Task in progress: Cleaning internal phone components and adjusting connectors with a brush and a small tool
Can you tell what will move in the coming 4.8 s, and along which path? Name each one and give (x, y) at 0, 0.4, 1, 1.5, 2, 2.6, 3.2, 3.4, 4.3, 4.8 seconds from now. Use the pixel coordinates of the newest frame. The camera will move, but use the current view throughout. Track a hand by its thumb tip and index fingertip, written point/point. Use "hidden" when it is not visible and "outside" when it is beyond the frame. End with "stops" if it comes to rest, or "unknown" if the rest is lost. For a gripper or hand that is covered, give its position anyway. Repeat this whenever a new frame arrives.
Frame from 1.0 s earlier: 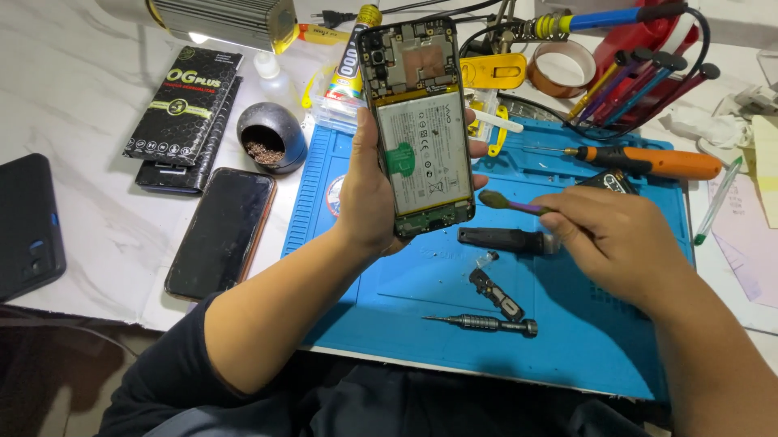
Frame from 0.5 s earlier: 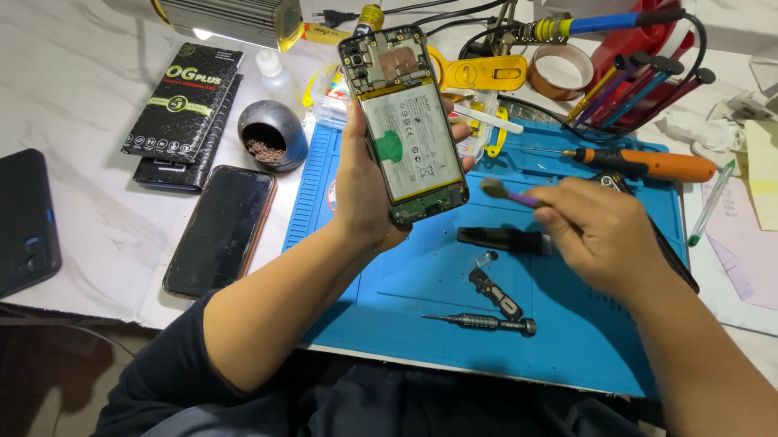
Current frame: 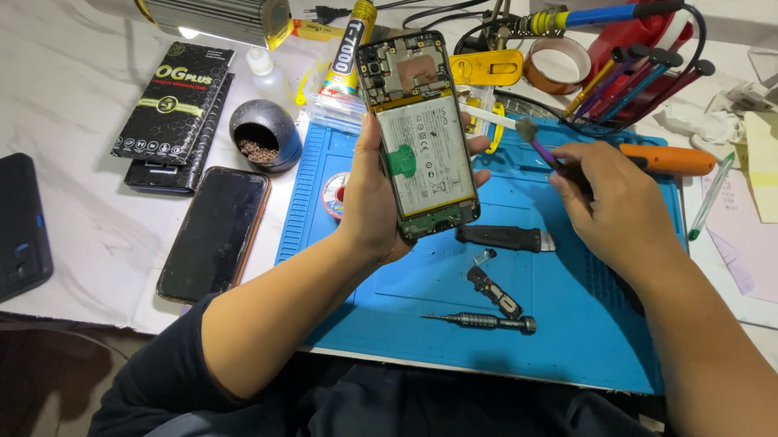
opened smartphone with exposed battery: (417, 136) (444, 155) (481, 173) (418, 134) (387, 119) (397, 123) (403, 127) (405, 131) (410, 137) (411, 138)
purple and green toothbrush: (562, 170) (539, 219) (546, 218) (526, 213) (517, 212) (534, 223) stops
black phone back cover: (645, 224) (645, 224) (645, 224) (645, 224) (645, 224) (628, 239) (630, 238) (619, 219) (593, 214) (595, 206)
left hand: (368, 114)/(456, 101) (395, 139)/(484, 125) (428, 188)/(490, 167) (374, 156)/(458, 106) (339, 108)/(409, 75) (353, 112)/(422, 84) (359, 113)/(430, 88) (360, 116)/(430, 91) (367, 120)/(433, 96) (367, 119)/(431, 93)
right hand: (557, 178)/(558, 150) (521, 220)/(514, 204) (507, 250)/(491, 235) (519, 227)/(515, 206) (511, 253)/(502, 219) (616, 193)/(617, 157) (632, 192)/(631, 186) (632, 169)/(629, 162) (624, 154)/(605, 145) (636, 144)/(617, 133)

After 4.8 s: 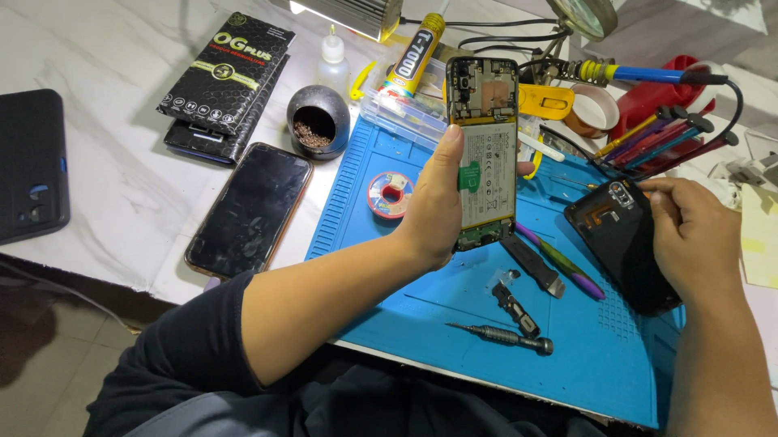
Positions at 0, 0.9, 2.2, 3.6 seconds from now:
opened smartphone with exposed battery: (484, 154) (479, 148) (467, 138) (482, 143)
purple and green toothbrush: (554, 255) (551, 251) (558, 248) (556, 229)
black phone back cover: (624, 246) (660, 257) stops
left hand: (454, 130)/(506, 117) (450, 126)/(505, 119) (439, 117)/(493, 110) (453, 116)/(514, 114)
right hand: (661, 197)/(644, 185) (567, 254)/(565, 229) (561, 260)/(554, 234) (534, 285)/(523, 277)

